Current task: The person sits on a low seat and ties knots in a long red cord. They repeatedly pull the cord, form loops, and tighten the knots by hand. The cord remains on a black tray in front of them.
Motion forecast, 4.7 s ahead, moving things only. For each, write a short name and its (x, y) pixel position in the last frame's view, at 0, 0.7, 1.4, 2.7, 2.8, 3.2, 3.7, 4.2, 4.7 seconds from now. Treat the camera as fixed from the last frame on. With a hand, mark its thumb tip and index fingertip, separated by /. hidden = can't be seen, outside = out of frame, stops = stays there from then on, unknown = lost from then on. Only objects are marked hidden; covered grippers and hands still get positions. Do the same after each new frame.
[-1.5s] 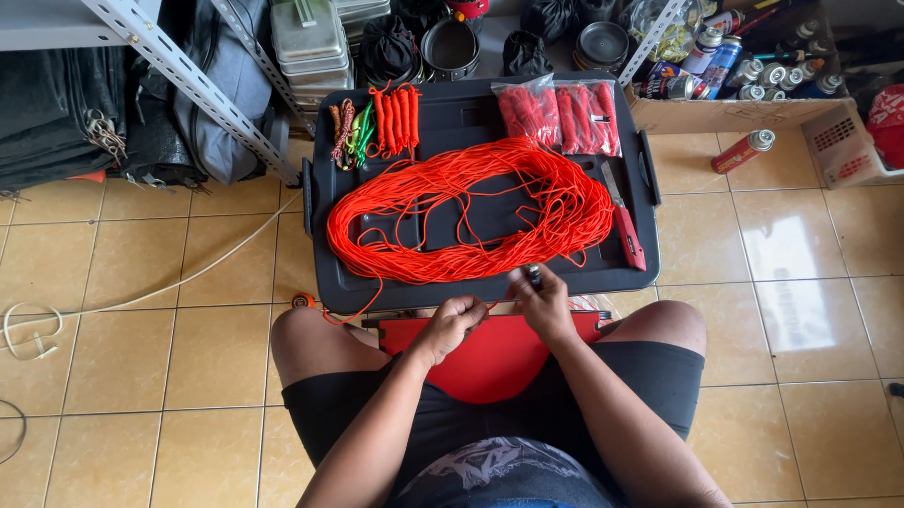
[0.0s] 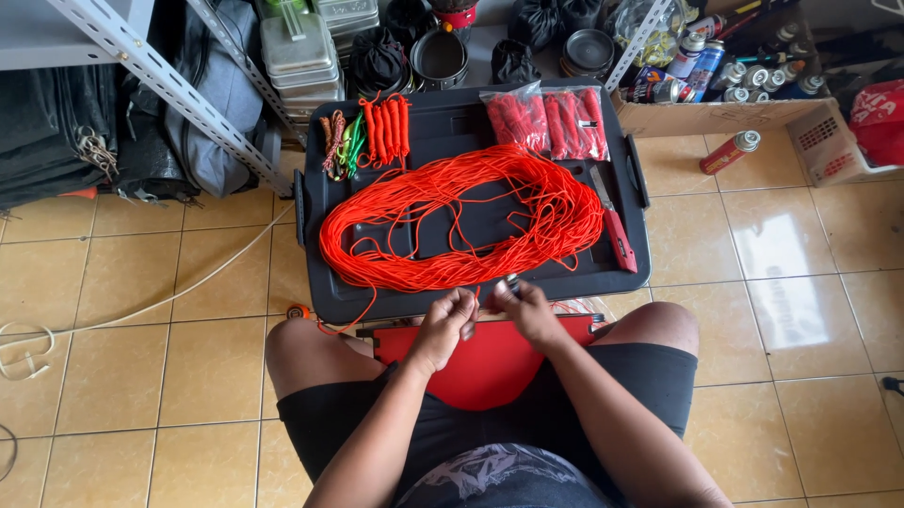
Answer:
purple lighter: (511, 286) (522, 287) (526, 282) (502, 300) (504, 299) (539, 278) (506, 294) (530, 279) (538, 286)
length of red cord: (476, 299) (390, 320) (454, 295) (471, 317) (470, 315) (433, 286) (479, 303) (429, 287) (466, 295)
left hand: (473, 294)/(477, 309) (221, 300)/(176, 305) (436, 298)/(442, 302) (464, 314)/(465, 322) (459, 311)/(459, 318) (346, 276)/(352, 276) (489, 309)/(493, 290) (348, 296)/(351, 276) (417, 291)/(422, 291)
right hand: (488, 281)/(488, 297) (498, 301)/(501, 298) (497, 298)/(499, 290) (486, 316)/(498, 312) (484, 317)/(496, 311) (517, 289)/(530, 287) (480, 308)/(499, 305) (504, 289)/(521, 288) (514, 299)/(531, 295)

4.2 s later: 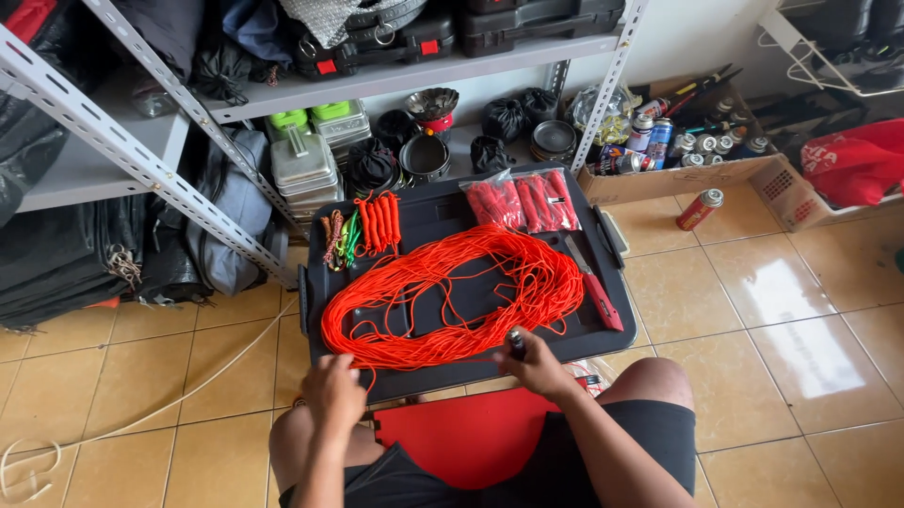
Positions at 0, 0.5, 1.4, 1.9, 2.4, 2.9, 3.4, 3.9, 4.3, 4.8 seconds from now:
purple lighter: (517, 344) (525, 350) (508, 359) (538, 339) (507, 362) (492, 369) (500, 364) (522, 347) (505, 359) (500, 361)
length of red cord: (424, 361) (459, 366) (460, 368) (432, 360) (465, 372) (462, 384) (462, 381) (460, 365) (470, 379) (473, 381)
left hand: (349, 378)/(351, 358) (411, 366)/(417, 366) (429, 369)/(423, 350) (349, 361)/(349, 361) (438, 371)/(443, 372) (478, 387)/(477, 364) (449, 373)/(443, 349) (418, 372)/(415, 374) (454, 380)/(453, 382) (477, 384)/(478, 373)
right hand: (494, 356)/(510, 354) (505, 366)/(520, 360) (493, 374)/(503, 370) (516, 351)/(530, 348) (492, 375)/(505, 374) (475, 382)/(490, 380) (482, 377)/(489, 375) (501, 363)/(515, 358) (486, 376)/(500, 371) (481, 374)/(495, 370)

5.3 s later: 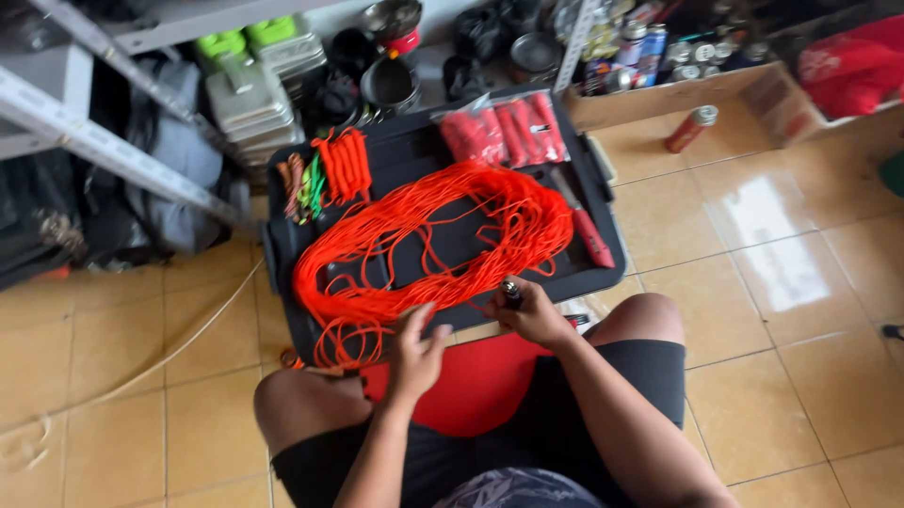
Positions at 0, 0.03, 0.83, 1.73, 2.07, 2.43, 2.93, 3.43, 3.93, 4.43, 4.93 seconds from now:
purple lighter: (511, 294) (508, 296) (515, 288) (487, 317) (487, 317) (485, 317) (485, 319) (504, 305) (506, 298) (504, 290) (491, 301)
left hand: (447, 327)/(435, 304) (457, 327)/(443, 302) (441, 322)/(447, 328) (435, 321)/(441, 328) (438, 322)/(445, 329) (438, 322)/(446, 329) (438, 322)/(446, 330) (435, 321)/(445, 331) (431, 317)/(443, 331) (430, 318)/(439, 330) (439, 322)/(446, 332)
right hand: (490, 313)/(499, 305) (486, 315)/(495, 307) (494, 304)/(503, 295) (471, 319)/(485, 326) (472, 326)/(485, 324) (473, 327)/(488, 326) (473, 328)/(486, 325) (491, 321)/(498, 313) (492, 311)/(494, 304) (496, 284)/(502, 294) (489, 291)/(492, 299)

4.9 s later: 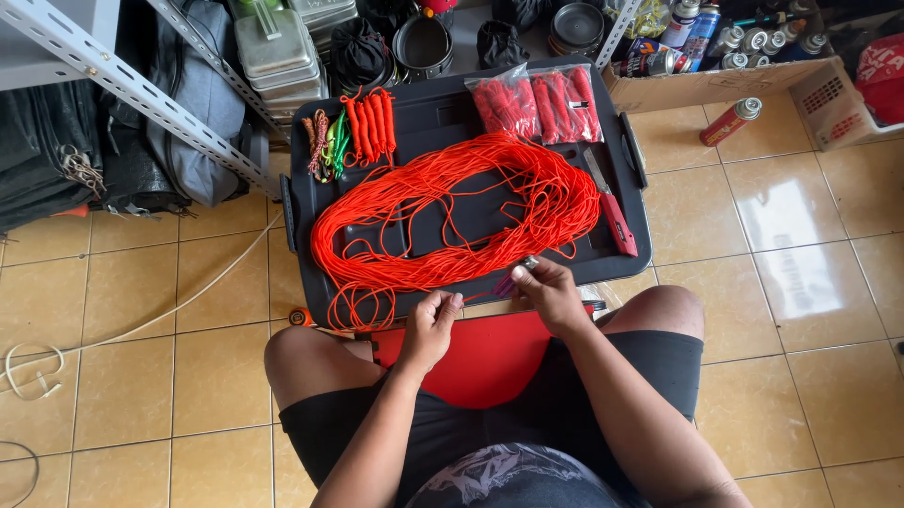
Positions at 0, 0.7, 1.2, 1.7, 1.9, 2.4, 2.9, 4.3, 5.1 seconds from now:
purple lighter: (514, 278) (581, 256) (577, 252) (586, 248) stops
length of red cord: (469, 298) (465, 297) (468, 296) (476, 308) (478, 307) (480, 303) (467, 286) (482, 294) (505, 291)
left hand: (458, 295)/(463, 306) (453, 297)/(459, 306) (455, 302)/(460, 307) (468, 306)/(468, 314) (470, 304)/(470, 312) (474, 308)/(474, 316) (423, 252)/(441, 271) (477, 273)/(478, 265) (486, 302)/(488, 297)
right hand: (510, 268)/(513, 276) (600, 235)/(592, 241) (582, 243)/(601, 251) (516, 274)/(516, 273) (520, 269)/(532, 276) (486, 301)/(484, 298) (476, 291)/(478, 301) (493, 305)/(497, 304) (526, 284)/(525, 280)

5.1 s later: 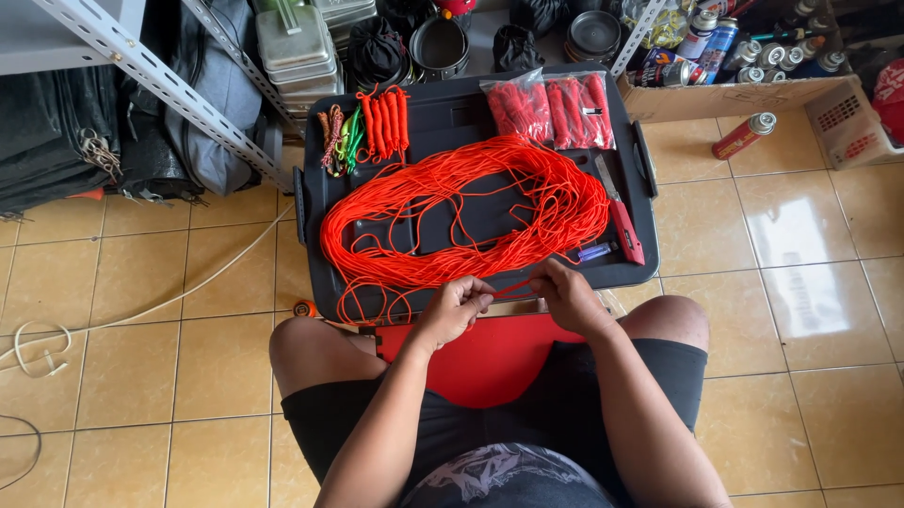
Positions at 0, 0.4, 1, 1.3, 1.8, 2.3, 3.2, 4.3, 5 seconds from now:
left hand: (491, 299)/(493, 295) (486, 300)/(487, 298) (470, 290)/(472, 291) (472, 288)/(474, 292) (469, 296)/(465, 293) (448, 271)/(448, 278) (517, 294)/(516, 293) (462, 295)/(466, 290) (534, 294)/(541, 279)
right hand: (532, 284)/(531, 279) (533, 285)/(535, 280) (532, 285)/(536, 282) (532, 293)/(527, 260) (534, 289)/(528, 284) (532, 294)/(531, 300) (525, 290)/(519, 293) (540, 277)/(541, 274) (534, 281)/(532, 278)

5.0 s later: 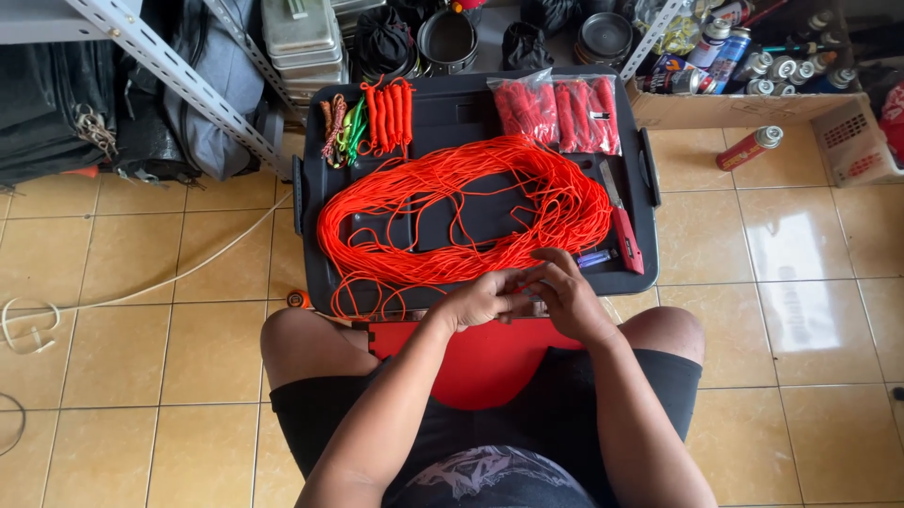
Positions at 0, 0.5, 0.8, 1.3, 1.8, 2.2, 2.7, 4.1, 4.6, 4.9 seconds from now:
length of red cord: (520, 289) (513, 284) (508, 285) (495, 304) (526, 337) (482, 301) (467, 306) (500, 312) (522, 284) (518, 285)
left hand: (531, 297)/(539, 282) (475, 290)/(482, 286) (468, 293)/(474, 293) (473, 300)/(479, 304) (508, 317)/(516, 321) (464, 295)/(464, 310) (421, 311)/(424, 327) (524, 244)/(560, 271) (504, 288)/(509, 300) (498, 295)/(500, 308)
right hand: (532, 284)/(529, 281) (546, 276)/(544, 273) (549, 276)/(549, 273) (538, 294)/(534, 280) (524, 287)/(475, 278) (491, 301)/(482, 307) (506, 304)/(500, 302) (501, 313)/(499, 307) (538, 278)/(540, 274) (543, 273)/(544, 269)

